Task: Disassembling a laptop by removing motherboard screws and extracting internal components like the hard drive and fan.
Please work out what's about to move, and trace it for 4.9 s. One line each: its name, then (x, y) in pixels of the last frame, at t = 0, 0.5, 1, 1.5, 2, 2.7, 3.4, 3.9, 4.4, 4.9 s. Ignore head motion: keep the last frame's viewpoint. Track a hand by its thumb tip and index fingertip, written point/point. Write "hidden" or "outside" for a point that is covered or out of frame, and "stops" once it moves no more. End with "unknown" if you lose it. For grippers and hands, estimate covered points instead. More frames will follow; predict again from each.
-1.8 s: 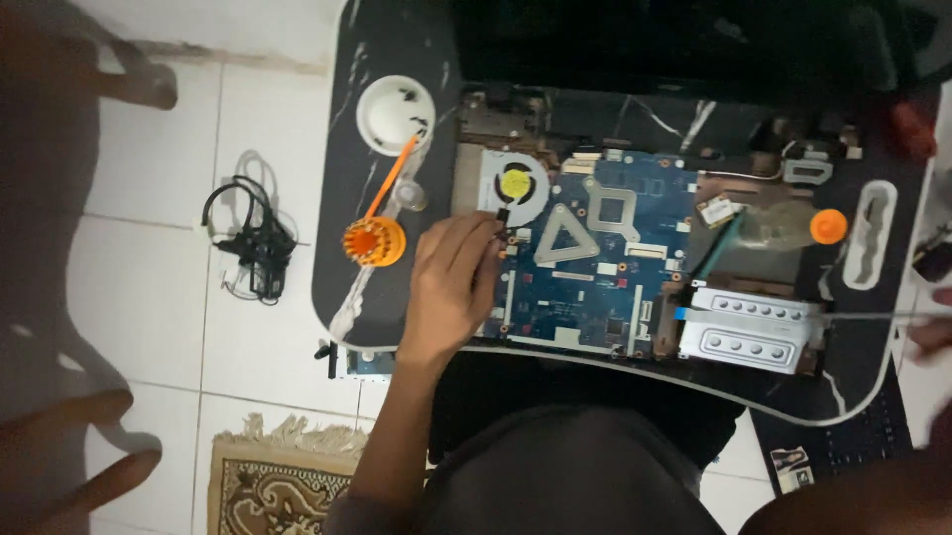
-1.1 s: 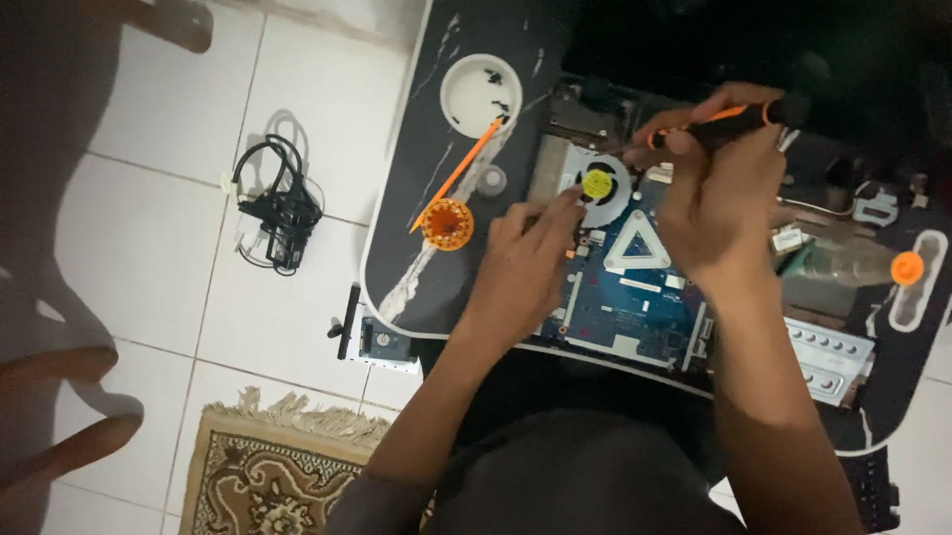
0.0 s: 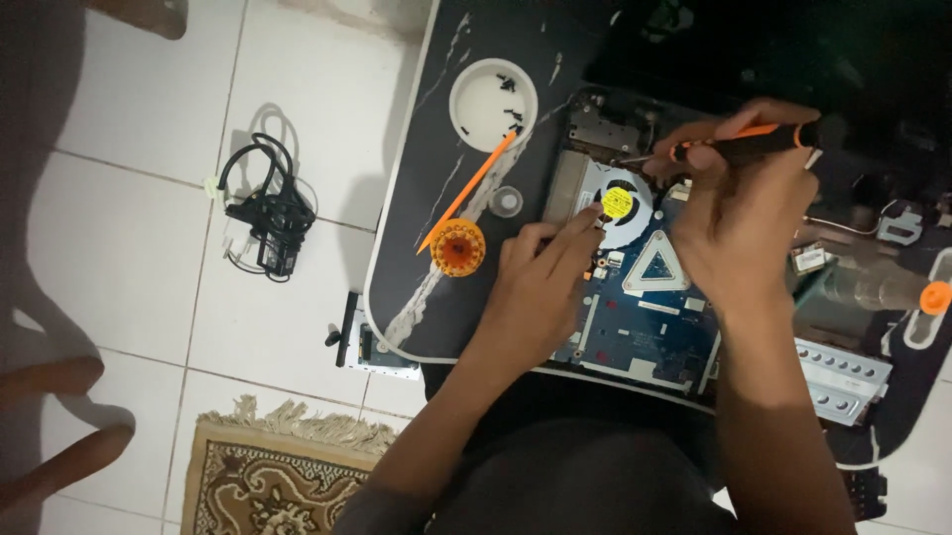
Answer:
orange and black screwdriver: (739, 143) (727, 134) (723, 151) (721, 144) (711, 134) (734, 170) (738, 161) (737, 168) (738, 176) (723, 184)
left hand: (572, 278)/(601, 233) (574, 280)/(606, 236) (573, 283)/(603, 235) (569, 284)/(602, 236) (569, 287)/(604, 235) (623, 221)/(625, 175) (621, 202)/(631, 166) (626, 201)/(636, 174) (624, 197)/(630, 173) (621, 202)/(639, 179)
right hand: (699, 143)/(724, 133) (707, 141)/(698, 130) (708, 162)/(677, 151) (693, 145)/(751, 121) (717, 129)/(739, 103) (754, 174)/(742, 100) (766, 148)/(742, 140) (717, 181)/(740, 131) (781, 183)/(739, 133) (716, 169)/(717, 158)

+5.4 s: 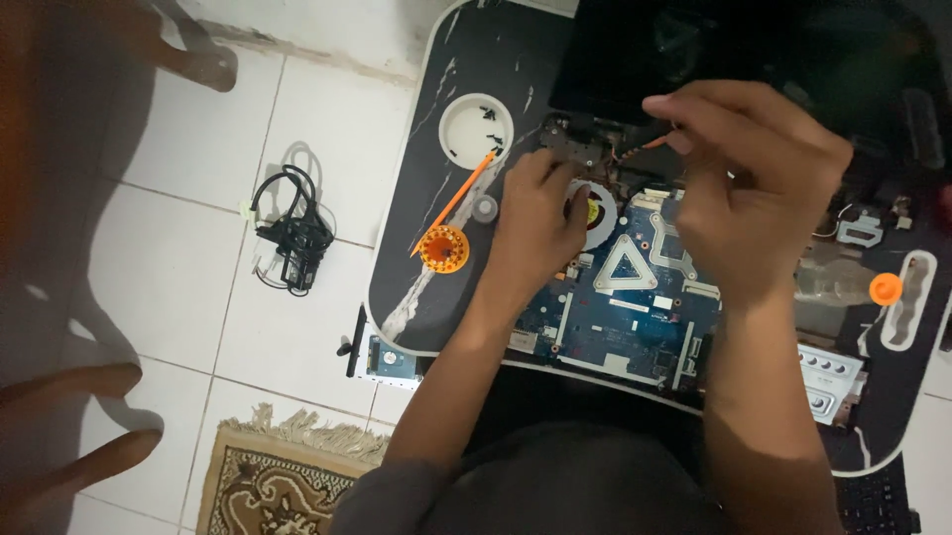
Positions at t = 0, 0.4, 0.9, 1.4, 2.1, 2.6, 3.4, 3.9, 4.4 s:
orange and black screwdriver: (660, 141) (718, 173) outside (934, 375) (763, 225) (761, 231) (887, 303) outside hidden
left hand: (581, 194)/(587, 172) (616, 198)/(626, 178) (645, 191)/(666, 173) (627, 215)/(641, 198) (599, 227)/(618, 196) (616, 227)/(634, 195) (669, 252)/(707, 235) (754, 293)/(776, 280) (769, 298)/(799, 281)
right hand: (689, 128)/(657, 100) (752, 147)/(733, 139) outside (928, 394)/outside (772, 225)/(797, 229) (771, 232)/(798, 233) outside outside (855, 304)/(888, 277)

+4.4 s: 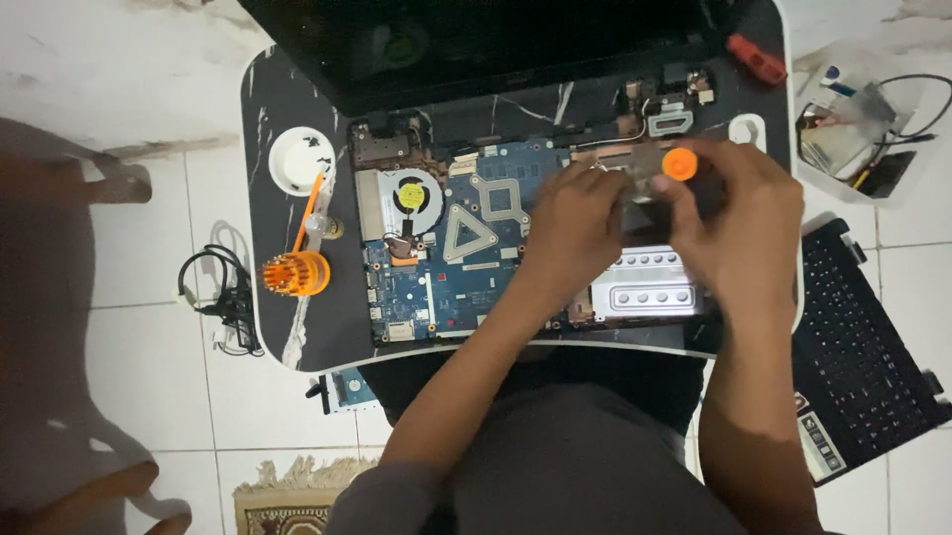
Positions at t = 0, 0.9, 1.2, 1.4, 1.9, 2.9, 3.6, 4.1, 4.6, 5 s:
orange and black screwdriver: hidden hidden hidden hidden hidden (384, 230) (399, 232) (414, 233) (405, 234) (388, 233)
left hand: (607, 211)/(627, 185) (600, 212)/(600, 182) (602, 207)/(599, 188) (597, 209)/(598, 187) (441, 276)/(404, 240) (451, 278)/(384, 226) (455, 279)/(389, 225) (446, 280)/(408, 249) (432, 272)/(392, 230) (404, 257)/(395, 208)
right hand: (670, 188)/(685, 151) (674, 191)/(682, 153) (660, 191)/(674, 157) (673, 206)/(668, 156) (742, 188)/(729, 205) (368, 229)/(397, 215) (420, 230)/(371, 223) (438, 218)/(398, 209) (435, 219)/(389, 222) (391, 243)/(357, 214)

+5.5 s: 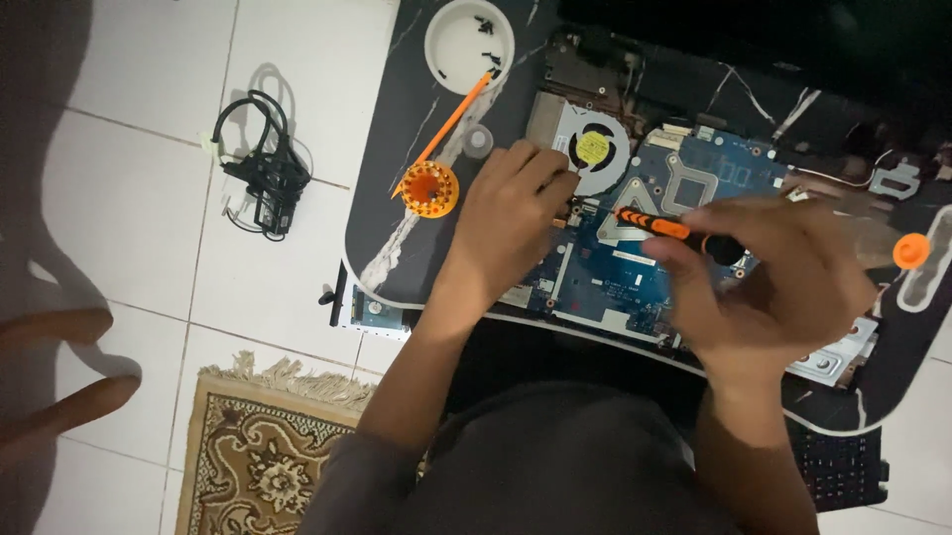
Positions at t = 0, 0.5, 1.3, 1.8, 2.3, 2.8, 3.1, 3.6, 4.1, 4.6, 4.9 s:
orange and black screwdriver: (669, 229) (651, 233) (629, 208) (620, 202) (629, 200) (620, 209) (598, 213) (630, 191) (617, 204) (786, 230) (809, 335)
left hand: (551, 193)/(576, 179) (557, 198)/(573, 181) (550, 195)/(568, 182) (548, 197)/(563, 181) (549, 197)/(562, 183) (547, 200)/(564, 184) (550, 202)/(563, 185) (546, 204)/(564, 183) (543, 195)/(564, 180) (548, 222)/(579, 170) (610, 182)/(634, 103)
right hand: (645, 225)/(697, 213) (621, 239)/(673, 232) (657, 219)/(637, 208) (664, 216)/(624, 199) (675, 214)/(638, 203) (666, 221)/(624, 203) (625, 226)/(602, 194) (577, 209)/(643, 173) (645, 204)/(618, 192) (823, 232)/(868, 205) (860, 326)/(881, 286)

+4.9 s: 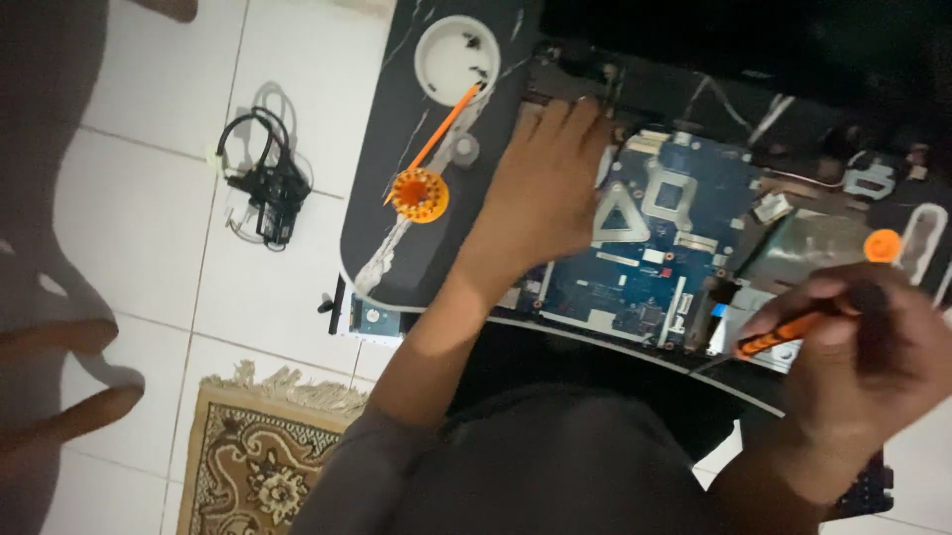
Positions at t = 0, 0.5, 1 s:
orange and black screwdriver: (788, 330) (781, 350) (772, 351)
right hand: (835, 319)/(856, 280) (768, 339)/(794, 313) (749, 346)/(756, 337)

